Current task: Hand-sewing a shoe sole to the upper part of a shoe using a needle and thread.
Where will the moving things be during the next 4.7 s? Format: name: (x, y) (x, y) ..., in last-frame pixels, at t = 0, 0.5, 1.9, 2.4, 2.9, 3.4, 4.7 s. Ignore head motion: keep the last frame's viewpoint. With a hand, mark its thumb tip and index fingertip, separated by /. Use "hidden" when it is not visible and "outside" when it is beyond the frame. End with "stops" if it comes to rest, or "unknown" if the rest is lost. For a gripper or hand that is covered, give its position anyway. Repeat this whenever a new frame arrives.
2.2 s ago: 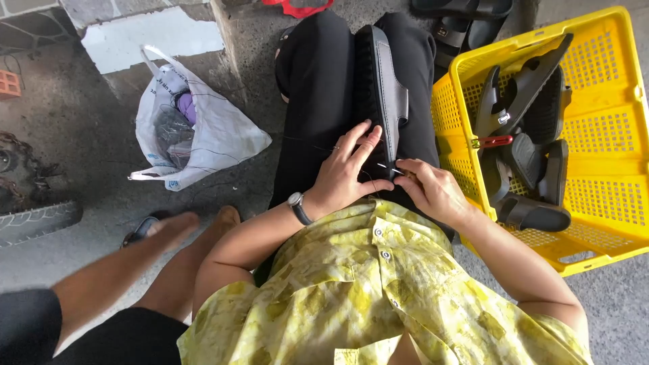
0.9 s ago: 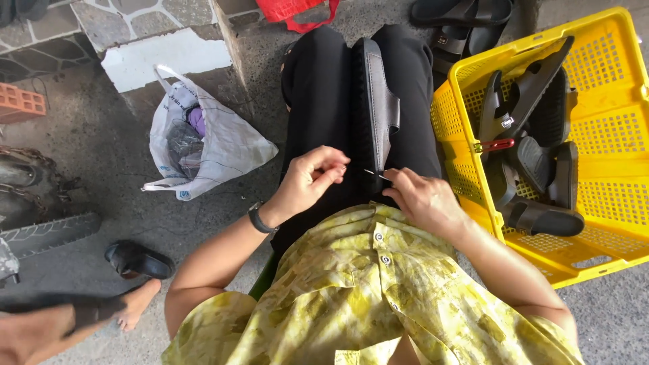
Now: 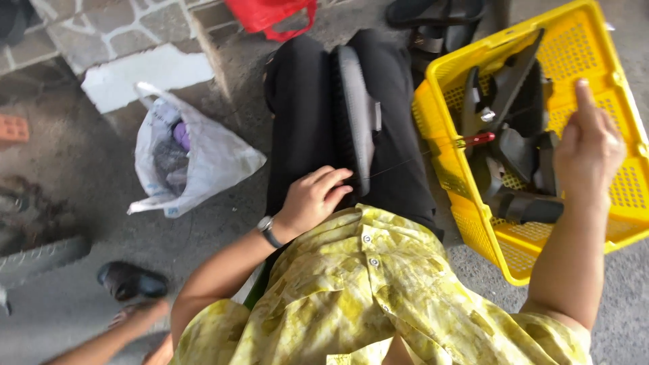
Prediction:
sewing awl needle: (493, 114) (568, 77) (364, 174) (360, 176) (369, 195) (363, 189) (380, 205)
thin dark thread: (398, 166) (437, 141) (417, 155) (408, 160) (396, 173) stops
left hand: (346, 189)/(348, 175) (338, 188)/(337, 183) (362, 192)/(347, 143) (367, 192)/(348, 143) (369, 212)/(358, 166) (352, 207)/(337, 208) (366, 205)/(361, 204)
right hand: (576, 127)/(579, 86) (572, 99)/(576, 64) (389, 177)/(362, 167) (373, 181)/(358, 168) (373, 206)/(370, 185) (371, 198)/(368, 183) (378, 213)/(375, 207)

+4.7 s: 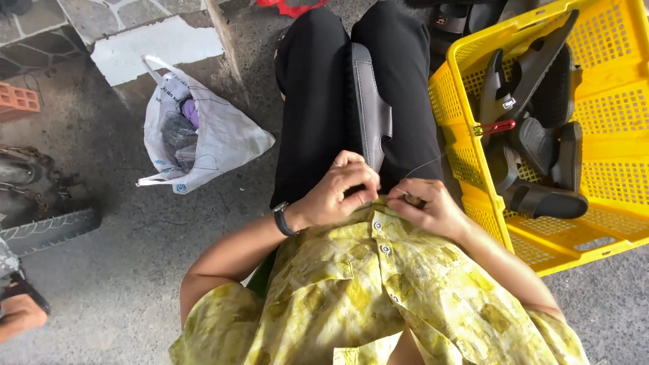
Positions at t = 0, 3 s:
black slide sandal: (368, 112) (391, 121)
sewing awl needle: (393, 198) (442, 176)
right hand: (390, 206)/(388, 200) (430, 175)/(429, 165)

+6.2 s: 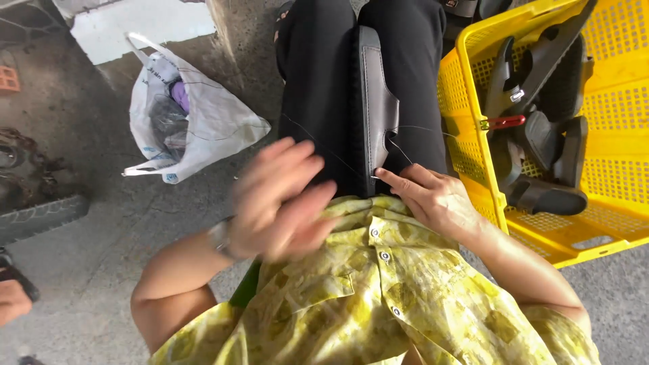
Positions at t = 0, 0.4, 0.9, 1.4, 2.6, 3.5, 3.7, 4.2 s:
sewing awl needle: (377, 178) (381, 174) (382, 178) (379, 177) hidden (404, 189) (393, 178) (378, 169)
thin dark thread: (402, 151) (403, 150) (407, 152) hidden (311, 170) (411, 177) (407, 170) (398, 149)
left hand: (300, 240)/(305, 192) (369, 188)/(360, 153) (376, 190)/(366, 159) (369, 203)/(349, 201) (379, 198)/(379, 193) (365, 183)/(344, 165) (348, 167)/(327, 155) (368, 183)/(361, 134)
right hand: (396, 188)/(380, 169) (404, 184)/(382, 168) (410, 186)/(388, 174) (388, 190)/(385, 173) (546, 166)/(537, 170) (402, 189)/(388, 175) (395, 183)/(386, 168) (405, 173)/(378, 162)

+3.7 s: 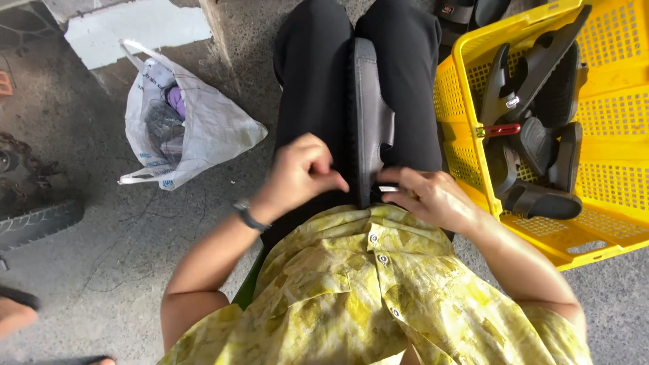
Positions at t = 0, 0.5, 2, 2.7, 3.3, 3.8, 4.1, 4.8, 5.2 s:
sewing awl needle: (388, 189) (373, 181) (375, 194) (453, 176) (520, 161) (382, 197) (389, 196) (404, 194) (377, 187)
thin dark thread: (402, 181) (392, 161) (404, 180) (403, 165) (406, 190) (397, 192) (392, 193) (379, 197) (349, 177)
left hand: (343, 180)/(322, 169) (364, 195)/(355, 148) (345, 200)/(361, 195) (374, 202)/(372, 167) (379, 193)/(381, 183) (374, 209)/(369, 206) (369, 208)/(363, 191) (347, 185)/(350, 179) (337, 166)/(317, 170)
right hand: (390, 194)/(381, 179) (399, 184)/(373, 174) (376, 201)/(376, 188) (438, 205)/(417, 184) (504, 161)/(547, 134) (405, 198)/(393, 189) unknown

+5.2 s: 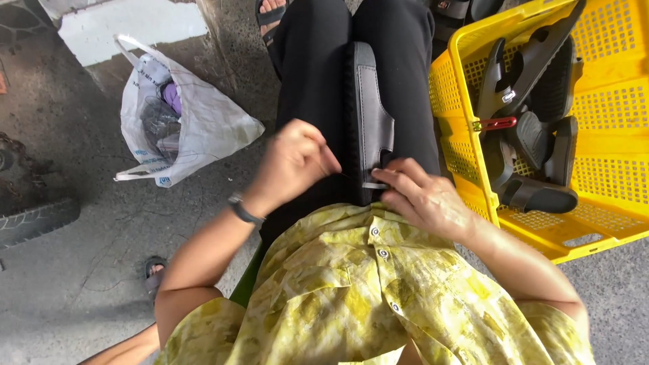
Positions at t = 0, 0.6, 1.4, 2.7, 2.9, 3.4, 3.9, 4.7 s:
sewing awl needle: (375, 186) (372, 184) (379, 184) (390, 181) (392, 181) (402, 186) (373, 178) (365, 176)
thin dark thread: (347, 175) hidden hidden hidden hidden (381, 188) (332, 167) hidden
left hand: (335, 164)/(314, 169) (364, 197)/(357, 156) (360, 203)/(362, 199) (365, 206)/(358, 177) (357, 193)/(342, 190) (358, 193)/(343, 176) (317, 137)/(316, 116) (367, 188)/(346, 163)
right hand: (385, 194)/(373, 174) (401, 188)/(375, 176) (383, 192)/(381, 180) (630, 164)/(603, 171) (403, 199)/(400, 163) (387, 193)/(380, 185) (401, 181)/(374, 169) (383, 184)/(374, 175)

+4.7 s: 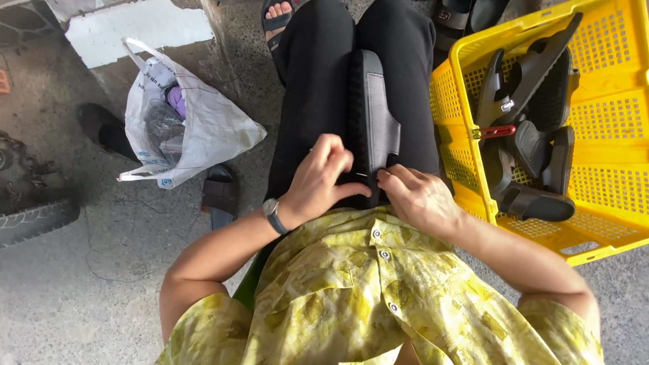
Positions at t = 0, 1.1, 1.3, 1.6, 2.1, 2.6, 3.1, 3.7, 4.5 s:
sewing awl needle: (368, 176) (387, 183) (386, 182) (385, 181) (395, 185) (406, 188) (378, 175) stops
thin dark thread: hidden hidden (409, 182) (409, 179) (408, 176) (379, 195) (337, 158) (349, 164) (364, 172)
left hand: (370, 188)/(350, 163) (377, 199)/(378, 196) (375, 203)/(368, 200) (378, 198)/(368, 198) (361, 192)/(347, 162) (336, 163)/(355, 165) (315, 126)/(298, 132) (368, 187)/(360, 150) (367, 188)/(360, 166)
right hand: (386, 184)/(377, 175) (406, 192)/(396, 188) (529, 176)/(514, 197) (402, 186)/(396, 182) (571, 171)/(571, 130) (396, 195)/(389, 188) (402, 177)/(378, 163) (407, 178)/(383, 170) (390, 187)/(385, 171)

